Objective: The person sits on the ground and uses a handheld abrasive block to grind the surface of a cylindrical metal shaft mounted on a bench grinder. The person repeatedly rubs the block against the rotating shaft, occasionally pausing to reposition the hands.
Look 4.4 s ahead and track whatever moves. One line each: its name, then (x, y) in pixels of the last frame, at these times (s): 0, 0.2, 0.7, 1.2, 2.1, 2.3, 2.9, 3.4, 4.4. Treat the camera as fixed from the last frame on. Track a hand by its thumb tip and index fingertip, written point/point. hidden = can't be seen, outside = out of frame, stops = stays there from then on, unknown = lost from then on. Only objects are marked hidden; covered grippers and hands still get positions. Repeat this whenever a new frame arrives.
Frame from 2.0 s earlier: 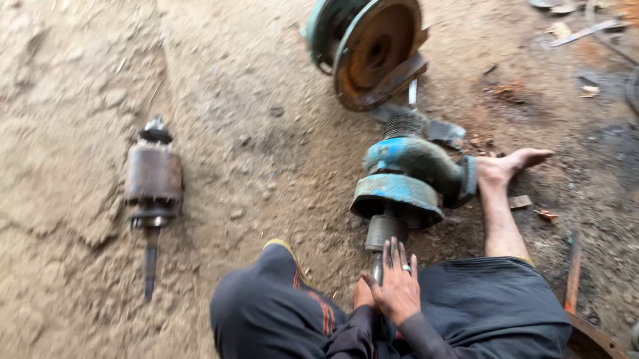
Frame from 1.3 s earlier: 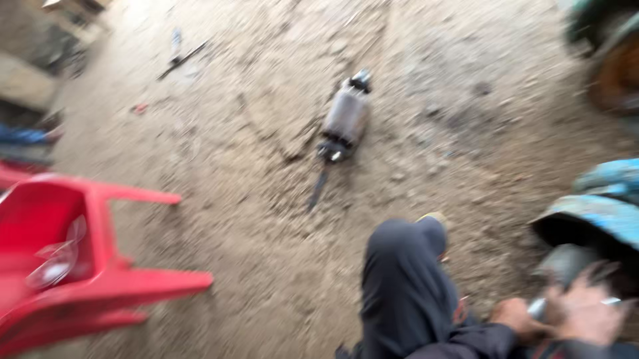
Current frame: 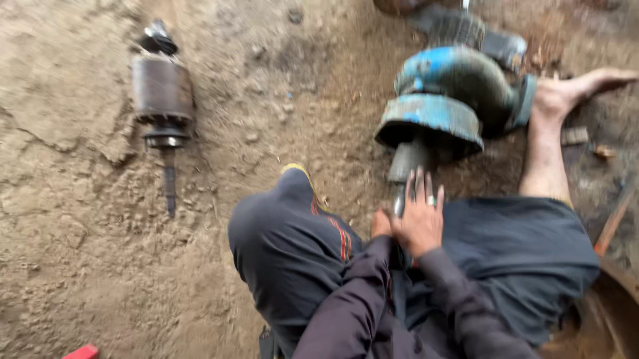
left hand: (412, 214)/(398, 215) (408, 211)/(398, 214) (409, 208)/(397, 210) (407, 208)/(398, 211) (408, 213)/(393, 209) (407, 204)/(392, 196) (407, 213)/(394, 214) (410, 206)/(395, 204) (414, 201)/(402, 196)
right hand: (383, 193)/(415, 160) (383, 192)/(418, 159) (382, 195)/(411, 159) (381, 196)/(402, 161) (379, 191)/(399, 158) (382, 195)/(403, 160) (381, 182)/(402, 148) (377, 185)/(401, 152) (378, 191)/(383, 161)

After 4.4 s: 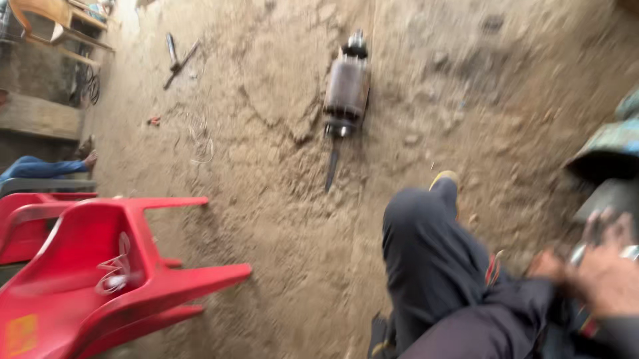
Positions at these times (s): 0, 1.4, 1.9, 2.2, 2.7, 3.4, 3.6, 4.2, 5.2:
small piece of sandpaper: hidden hidden hidden outside outside (637, 298) (637, 301) outside outside
metal shaft with grey cylinder and green tip: (609, 204) (625, 211) (635, 208) (637, 211) outside outside stops
left hand: (611, 268)/(590, 256) (606, 280)/(577, 266) (619, 265)/(574, 236) (606, 271)/(566, 227) (595, 275)/(571, 244) (527, 299)/(520, 286) (520, 276)/(516, 273) (519, 326)/(509, 320) (546, 306)/(543, 294)
right hand: (554, 238)/(573, 205) (569, 238)/(629, 206) (592, 242)/(619, 212) outside outside outside outside outside outside

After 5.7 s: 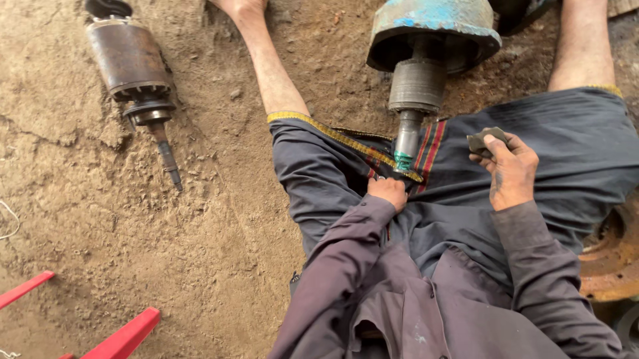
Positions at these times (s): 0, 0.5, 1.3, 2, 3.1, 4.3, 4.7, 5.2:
small piece of sandpaper: (486, 141) (488, 153) (431, 90) (426, 100) (437, 85) (422, 94) (421, 92) (414, 95)
left hand: (408, 194)/(401, 187) (446, 184)/(443, 152) (390, 172)/(393, 172) (381, 149)/(393, 155) (381, 148)/(386, 151) (383, 147)/(390, 153) (385, 147)/(394, 157) (385, 146)/(394, 150)
right hand: (491, 137)/(487, 132) (494, 150)/(491, 144) (427, 97)/(428, 87) (417, 131)/(420, 101) (435, 95)/(437, 88) (406, 115)/(421, 83) (398, 123)/(426, 81) (384, 118)/(420, 72)

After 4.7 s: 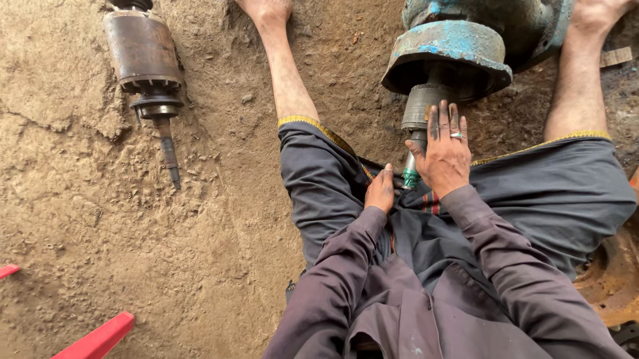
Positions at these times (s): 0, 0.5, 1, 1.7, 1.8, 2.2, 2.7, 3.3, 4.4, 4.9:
small piece of sandpaper: (430, 116) (425, 118) (423, 119) (420, 120) (420, 120) (419, 125) hidden hidden hidden hidden
left hand: (388, 165)/(394, 176) (388, 164)/(395, 169) (387, 164)/(400, 175) (387, 165)/(390, 169) (387, 166)/(392, 172) (386, 166)/(390, 170) (386, 167)/(391, 177) (387, 168)/(386, 151) (385, 147)/(390, 158) (389, 158)/(392, 165)
right hand: (406, 143)/(436, 107) (394, 137)/(433, 98) (400, 133)/(439, 99) (396, 135)/(430, 97) (395, 141)/(427, 101) (392, 147)/(422, 109) (394, 130)/(433, 89) (393, 131)/(428, 92) (400, 125)/(430, 90) (399, 127)/(429, 98)

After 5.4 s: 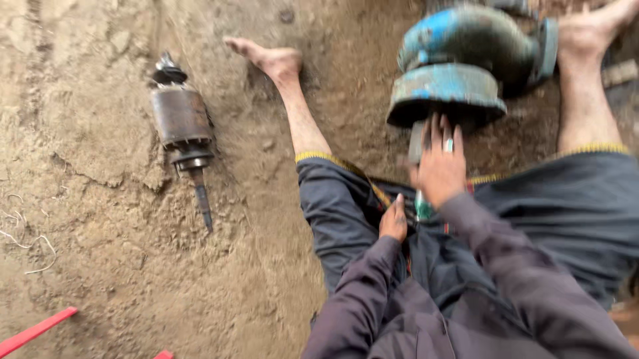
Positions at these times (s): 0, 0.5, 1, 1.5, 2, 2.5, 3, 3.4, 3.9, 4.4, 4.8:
left hand: (399, 196)/(405, 202) (400, 194)/(408, 201) (401, 195)/(407, 198) (429, 205)/(416, 197) (439, 206)/(415, 188) (437, 204)/(415, 187) (437, 194)/(425, 190) (436, 194)/(424, 190) (432, 183)/(417, 184) (447, 193)/(423, 187) (447, 189)/(428, 185)
right hand: (401, 163)/(431, 126) (402, 175)/(418, 130) (407, 176)/(425, 134) (412, 157)/(433, 122) (408, 170)/(435, 131) (410, 178)/(438, 133) (409, 173)/(436, 134) (401, 167)/(430, 128) (403, 164)/(428, 126) (414, 179)/(419, 126) (416, 178)/(431, 130)

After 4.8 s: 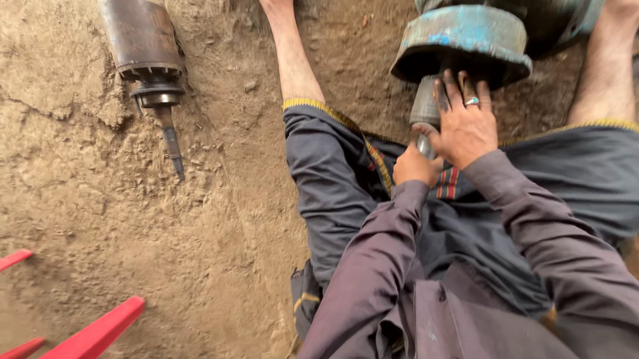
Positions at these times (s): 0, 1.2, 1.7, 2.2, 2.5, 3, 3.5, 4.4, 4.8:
small piece of sandpaper: (438, 92) hidden (437, 99) hidden hidden hidden hidden (464, 97) (449, 102)
right hand: (414, 139)/(439, 86) (398, 128)/(434, 82) (406, 134)/(442, 89) (398, 135)/(425, 92) (409, 135)/(419, 99) (415, 123)/(444, 78) (408, 133)/(440, 94) (464, 106)/(473, 94) (453, 113)/(454, 96)

